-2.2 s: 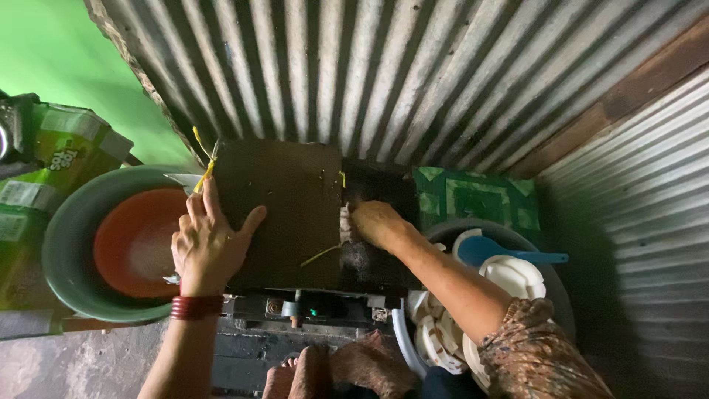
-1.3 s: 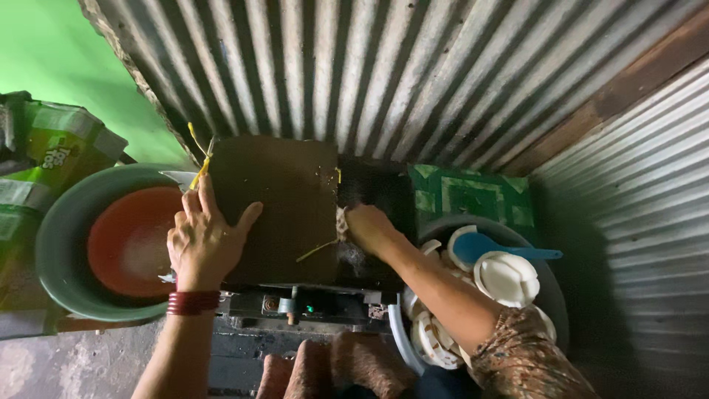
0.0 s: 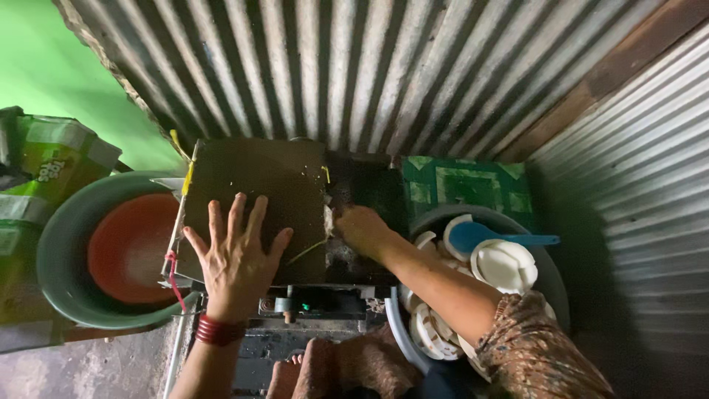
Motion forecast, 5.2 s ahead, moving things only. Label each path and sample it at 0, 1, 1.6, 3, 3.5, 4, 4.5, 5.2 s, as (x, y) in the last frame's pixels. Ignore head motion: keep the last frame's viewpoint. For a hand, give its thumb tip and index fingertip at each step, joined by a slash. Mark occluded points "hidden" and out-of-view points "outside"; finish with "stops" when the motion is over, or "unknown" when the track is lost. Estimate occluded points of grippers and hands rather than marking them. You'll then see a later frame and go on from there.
white coconut piece: (503, 266) (503, 266) (508, 266) (409, 226) (327, 200) (331, 209) (325, 217) (328, 226)
left hand: (289, 233)/(261, 198) (295, 230)/(264, 195) (293, 227)/(267, 195) (229, 213)/(177, 187) (229, 213)/(177, 184) (228, 213)/(176, 184) (230, 214)/(178, 185) (226, 214)/(171, 189)
right hand: (343, 231)/(343, 227) (333, 236)/(335, 242) (480, 279)/(486, 245) (432, 222)/(422, 197) (348, 204)/(338, 193) (362, 209)/(355, 204) (350, 221)/(342, 213) (344, 223)/(338, 207)

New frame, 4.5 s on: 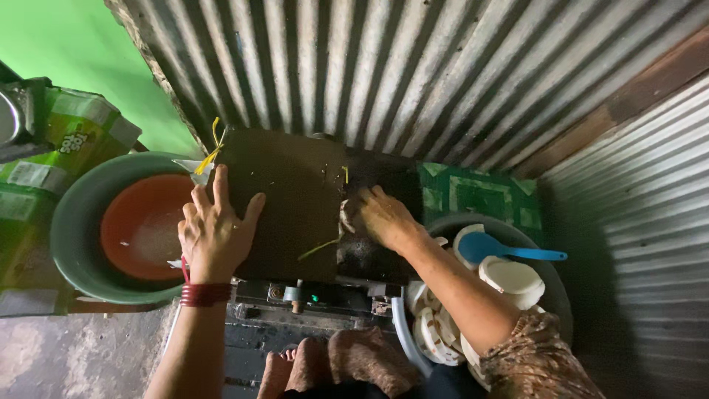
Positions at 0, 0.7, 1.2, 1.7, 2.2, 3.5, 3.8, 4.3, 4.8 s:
right hand: (373, 221)/(365, 212) (367, 222)/(363, 206) (370, 219)/(372, 212) (361, 223)/(354, 207) (365, 224)/(361, 216) (351, 231)/(352, 229) (360, 227)/(361, 227) (365, 227)/(364, 228) (357, 232)/(357, 228)

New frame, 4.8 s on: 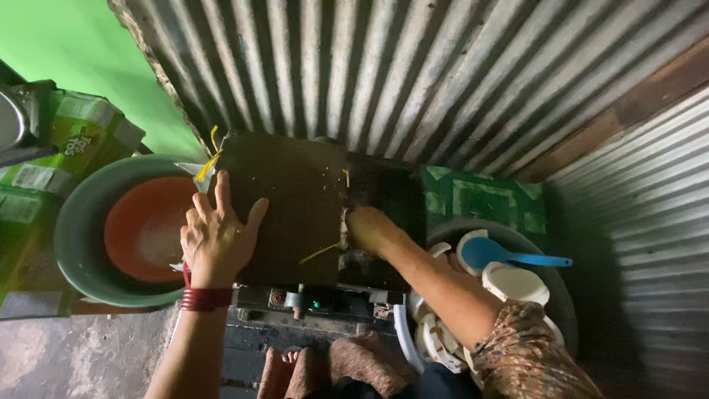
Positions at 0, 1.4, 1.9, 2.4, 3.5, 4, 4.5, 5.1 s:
white coconut piece: (515, 285) (515, 285) (515, 285) (515, 285) (514, 286) (408, 228) (357, 203) (355, 211)
right hand: (356, 235)/(356, 231) (351, 237)/(351, 234) (360, 235)/(359, 235) (356, 243)/(359, 240) (490, 287)/(496, 256) (419, 232)/(411, 196) (345, 199)/(349, 176) (359, 221)/(355, 201)

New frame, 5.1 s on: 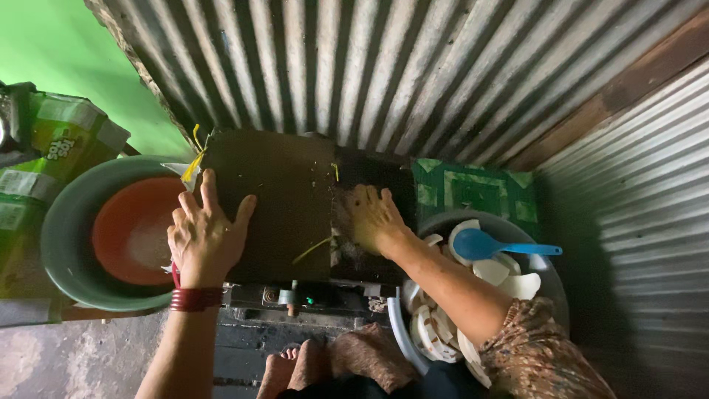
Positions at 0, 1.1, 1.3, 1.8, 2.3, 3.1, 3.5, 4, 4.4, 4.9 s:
white coconut piece: (348, 211) (344, 220) (344, 217) (342, 222) (342, 228) (346, 226) (344, 227) (343, 228) (345, 232) (343, 235)
right hand: (352, 219)/(348, 200) (351, 229)/(345, 209) (363, 223)/(358, 209) (345, 230)/(345, 215) (348, 242)/(353, 237) (372, 227)/(360, 215) (365, 230)/(360, 222) (357, 227)/(354, 218) (365, 241)/(360, 237) (354, 245)/(349, 237)

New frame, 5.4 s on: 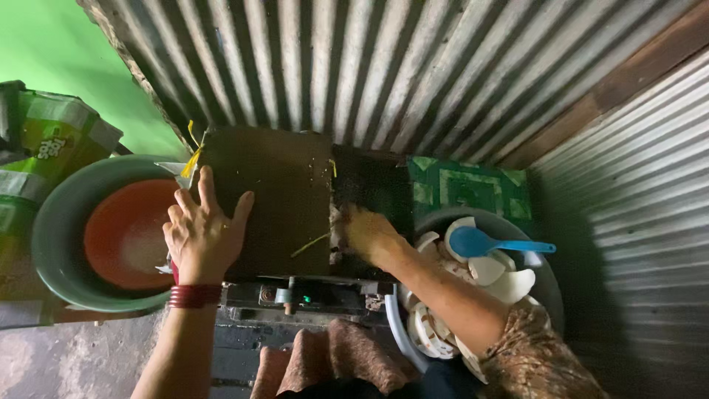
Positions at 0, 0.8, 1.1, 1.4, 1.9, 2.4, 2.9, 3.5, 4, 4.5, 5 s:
white coconut piece: (485, 270) (485, 270) (485, 270) (485, 270) (485, 270) (489, 270) (492, 269) (362, 199) (339, 204) (337, 213) (337, 233)
right hand: (346, 224)/(351, 215) (344, 234)/(345, 220) (357, 235)/(357, 233) (353, 234)/(353, 228) (349, 240)/(351, 240) (437, 234)/(434, 221) (485, 255)/(478, 245) (369, 206)/(366, 196) (355, 202)/(350, 193) (352, 215)/(350, 204) (353, 246)/(349, 237)

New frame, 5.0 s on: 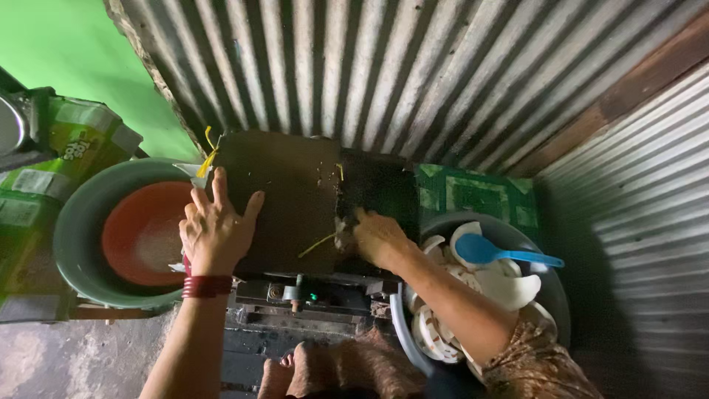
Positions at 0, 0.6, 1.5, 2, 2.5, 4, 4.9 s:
right hand: (362, 247)/(359, 238) (367, 252)/(378, 237) (354, 245)/(357, 238) (356, 233)/(352, 223) (355, 228)/(350, 216) (353, 244)/(353, 239) (438, 246)/(432, 225)

